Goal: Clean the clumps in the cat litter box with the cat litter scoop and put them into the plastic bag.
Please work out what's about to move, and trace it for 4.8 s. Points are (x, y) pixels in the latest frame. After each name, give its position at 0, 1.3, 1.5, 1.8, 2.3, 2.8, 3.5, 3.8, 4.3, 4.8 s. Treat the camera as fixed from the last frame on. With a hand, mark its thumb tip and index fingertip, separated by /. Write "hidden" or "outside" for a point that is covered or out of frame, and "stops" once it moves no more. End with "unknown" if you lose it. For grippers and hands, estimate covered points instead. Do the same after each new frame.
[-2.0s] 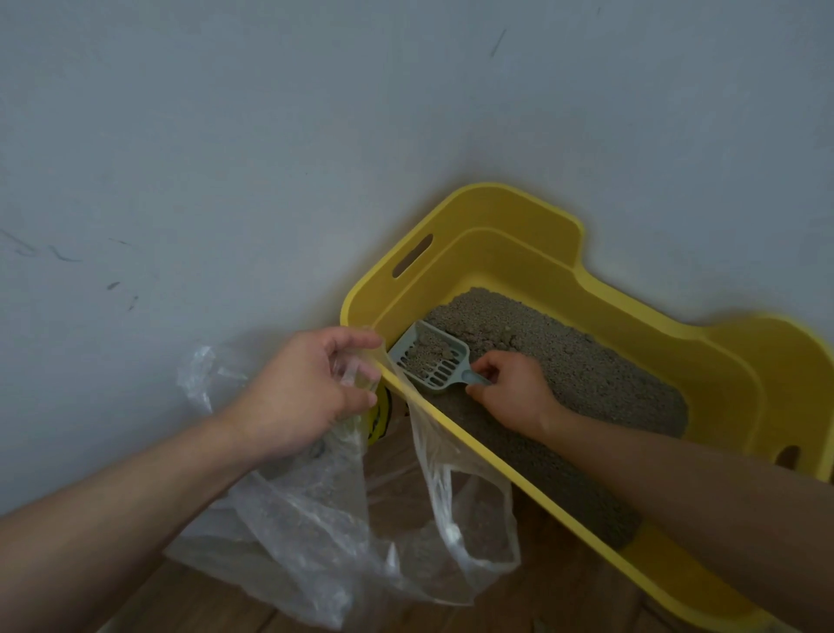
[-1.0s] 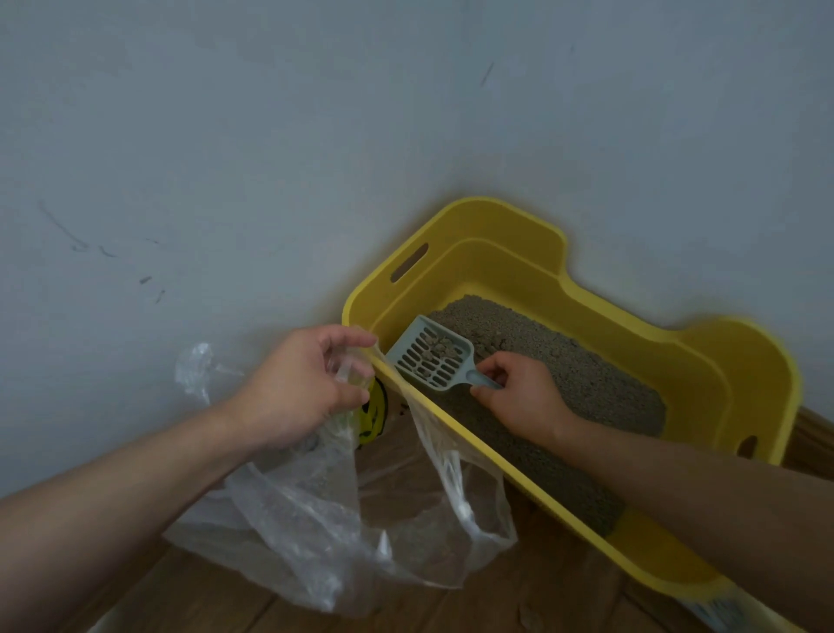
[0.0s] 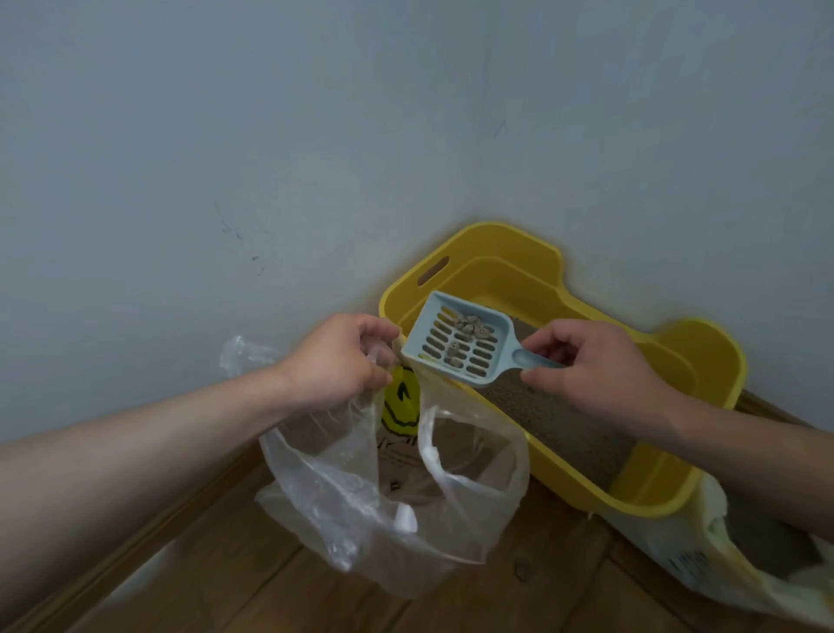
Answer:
light blue litter scoop: (472, 343) (410, 447) (414, 443) (411, 437) (420, 436) (427, 430) (450, 400) (442, 378) (430, 437) (445, 421)
clear plastic bag with smiley face: (388, 470) (374, 480) (380, 478) (381, 475) (384, 469) (380, 471) (384, 456) (390, 452) (357, 476) (385, 474)
left hand: (385, 382)/(395, 336) (387, 393)/(408, 352) (382, 394)/(409, 351) (381, 390)/(408, 347) (381, 383)/(408, 341) (370, 377)/(398, 351) (358, 375)/(386, 337) (342, 369)/(376, 330) (314, 387)/(355, 364) (379, 375)/(405, 346)
right hand: (518, 373)/(521, 357) (447, 432)/(447, 436) (455, 424)/(456, 430) (449, 412)/(457, 425) (450, 406)/(447, 416) (472, 407)/(459, 404) (502, 399)/(486, 381) (495, 387)/(486, 370) (472, 429)/(460, 414) (501, 420)/(485, 405)

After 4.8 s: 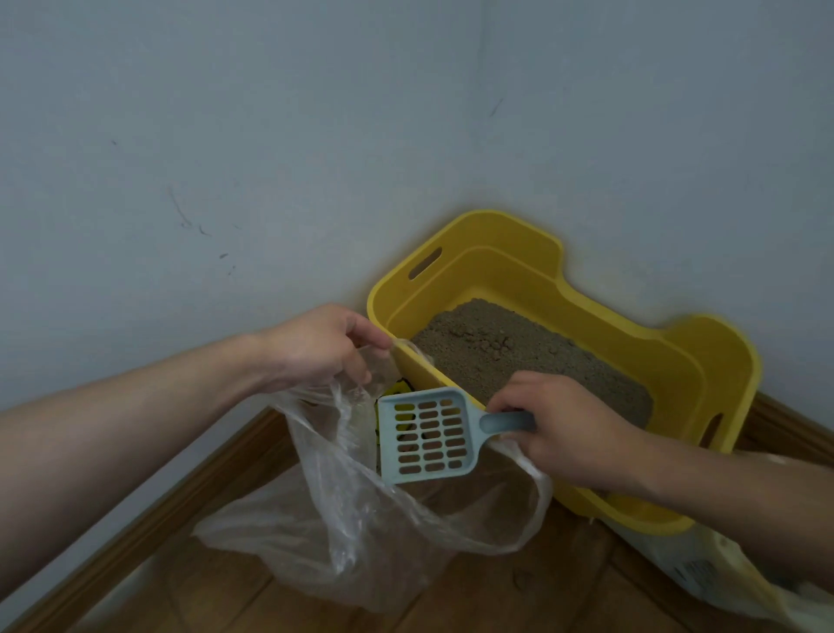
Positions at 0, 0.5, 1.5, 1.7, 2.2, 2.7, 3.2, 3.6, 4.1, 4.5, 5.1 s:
light blue litter scoop: (440, 432) (483, 350) (586, 402) (568, 396) (503, 359) (470, 336) (465, 333) (472, 327) (471, 334) (484, 333) (456, 444)
clear plastic bag with smiley face: (375, 493) (391, 481) (399, 475) (400, 470) (397, 452) (386, 432) (383, 432) (389, 442) (395, 455) (394, 473) (389, 491)
left hand: (367, 383)/(395, 350) (365, 380)/(397, 353) (386, 370)/(418, 337) (388, 366)/(419, 333) (389, 362)/(414, 326) (385, 354)/(406, 320) (388, 352)/(407, 318) (381, 357)/(407, 321) (381, 357)/(407, 321) (375, 366)/(406, 328) (381, 379)/(414, 339)
right hand: (501, 431)/(483, 414) (529, 376)/(529, 365) (624, 400)/(627, 407) (601, 392)/(606, 399) (534, 364)/(536, 373) (494, 346)/(493, 350) (490, 350)/(490, 336) (500, 349)/(499, 336) (507, 353)/(503, 341) (537, 348)/(527, 330) (511, 421)/(491, 404)

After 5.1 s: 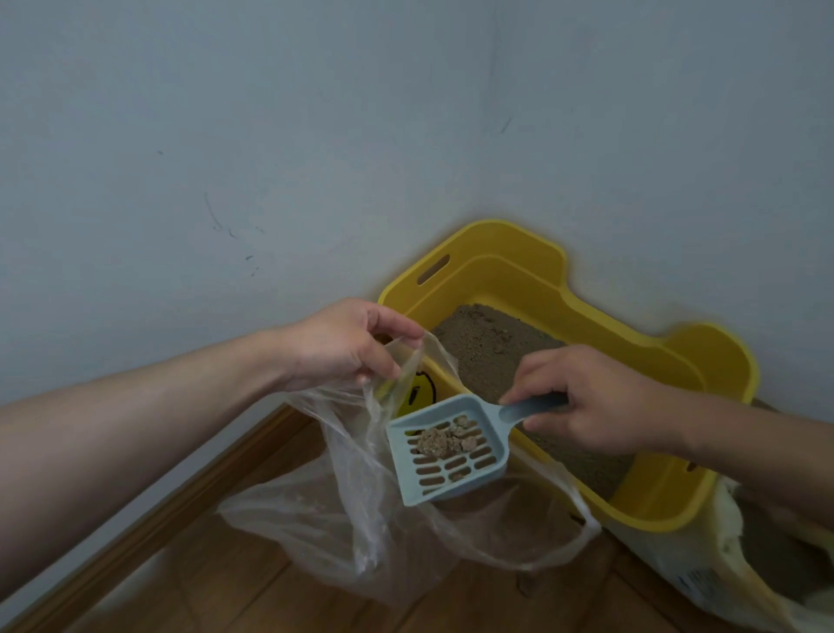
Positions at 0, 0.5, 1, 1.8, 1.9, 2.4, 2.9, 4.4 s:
light blue litter scoop: (463, 442) (465, 447) (456, 450) (456, 431) (457, 422) (503, 346) (596, 380) (575, 369)
clear plastic bag with smiley face: (397, 486) (401, 486) (401, 483) (401, 476) (402, 474) (404, 477) (409, 475) (421, 455)
left hand: (392, 378)/(425, 341) (388, 380)/(426, 339) (391, 382)/(428, 342) (386, 376)/(425, 339) (392, 377)/(425, 336) (389, 375)/(426, 336) (407, 374)/(441, 333) (423, 364)/(452, 326)
right hand: (516, 421)/(497, 404) (517, 416)/(496, 403) (502, 414)/(484, 410) (510, 407)/(488, 413) (514, 404)/(496, 411) (559, 365)/(548, 349) (653, 390)/(673, 405) (607, 365)/(621, 380)

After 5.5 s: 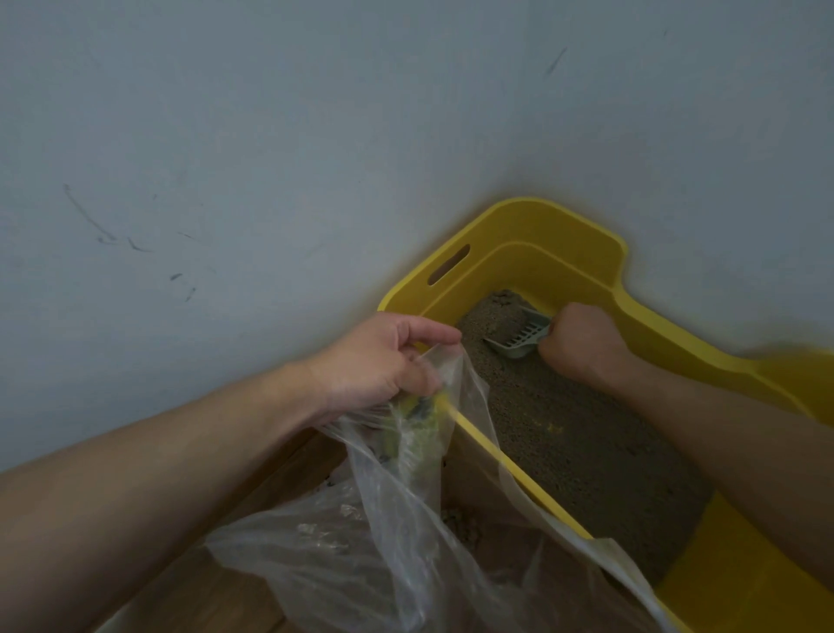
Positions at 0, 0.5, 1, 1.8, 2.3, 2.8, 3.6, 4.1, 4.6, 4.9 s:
light blue litter scoop: (523, 334) (527, 325) (526, 322) (523, 320) (526, 316) (516, 322) (522, 321) (523, 322) (527, 326) (526, 337)
clear plastic bag with smiley face: (424, 516) (420, 509) (421, 503) (420, 504) (422, 506) (420, 506) (420, 510) (420, 516) (413, 540) (400, 572)
left hand: (431, 395)/(460, 343) (447, 391)/(468, 345) (443, 390)/(465, 344) (445, 390)/(462, 343) (440, 390)/(463, 342) (440, 393)/(461, 344) (431, 395)/(458, 344) (419, 399)/(453, 343) (416, 416)/(455, 353) (382, 435)/(430, 373)
right hand: (554, 338)/(564, 351) (558, 331)/(561, 346) (556, 336)/(555, 335) (559, 335)/(559, 323) (565, 329)/(561, 327) (551, 342)/(550, 325) (555, 342)/(557, 324) (559, 345)/(558, 328) (572, 350)/(569, 329) (581, 372)/(576, 344)

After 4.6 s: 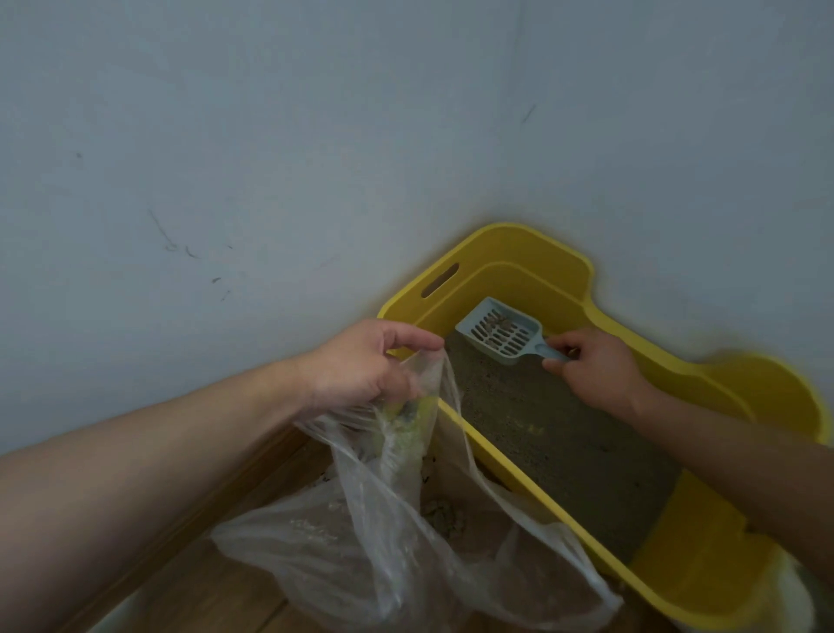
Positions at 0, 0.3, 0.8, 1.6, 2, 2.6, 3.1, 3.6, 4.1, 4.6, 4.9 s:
light blue litter scoop: (508, 334) (506, 341) (504, 410) (456, 531) (444, 519) (451, 528) (490, 450) (561, 409) (620, 400) (614, 394) (591, 388)
clear plastic bag with smiley face: (407, 506) (396, 533) (386, 560) (385, 586) (384, 580) (387, 571) (393, 549) (400, 540) (412, 526) (421, 509) (421, 509)
left hand: (411, 402)/(444, 350) (382, 416)/(423, 366) (369, 433)/(415, 376) (366, 474)/(423, 399) (367, 472)/(424, 394) (359, 452)/(414, 384) (361, 430)/(412, 364) (381, 416)/(425, 358) (413, 409)/(451, 351) (427, 398)/(460, 345) (438, 402)/(464, 348)
right hand: (547, 355)/(545, 337) (552, 370)/(549, 347) (578, 450)/(569, 427) (525, 510)/(498, 487) (506, 498)/(489, 493) (519, 496)/(497, 496) (582, 461)/(570, 453) (629, 418)/(614, 406) (678, 403)/(680, 411) (658, 390)/(678, 408) (628, 382)/(651, 392)

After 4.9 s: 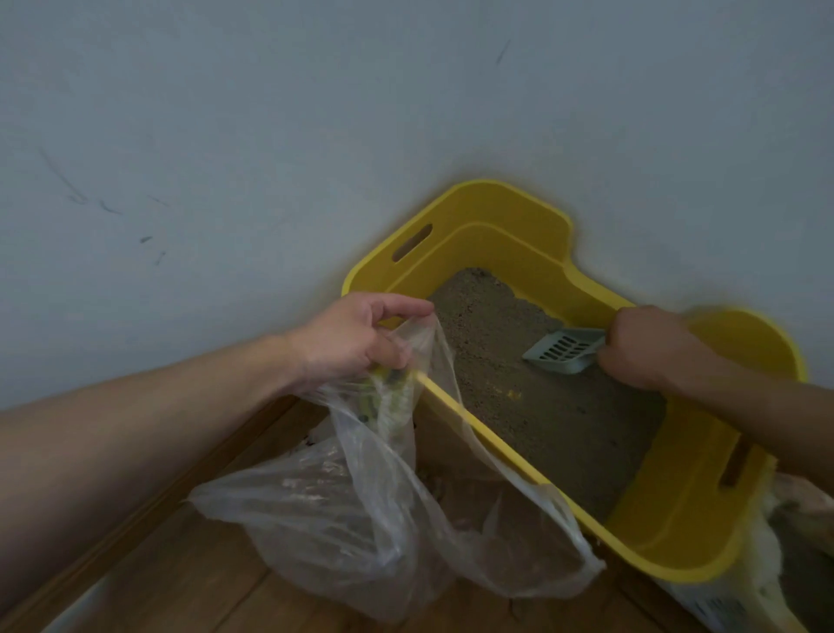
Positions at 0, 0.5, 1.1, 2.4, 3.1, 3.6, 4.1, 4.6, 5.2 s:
light blue litter scoop: (569, 350) (523, 321) (495, 297) (488, 291) (486, 291) (484, 291) (487, 292) (484, 293) (479, 292)
clear plastic bag with smiley face: (394, 480) (394, 466) (387, 455) stops
right hand: (606, 342)/(630, 351) (560, 324)/(570, 336) (528, 300)/(534, 315) (520, 307)/(524, 292) (517, 312)/(519, 296) (516, 311)/(516, 295) (521, 307)/(520, 293) (519, 306)/(516, 297) (509, 308)/(508, 296)

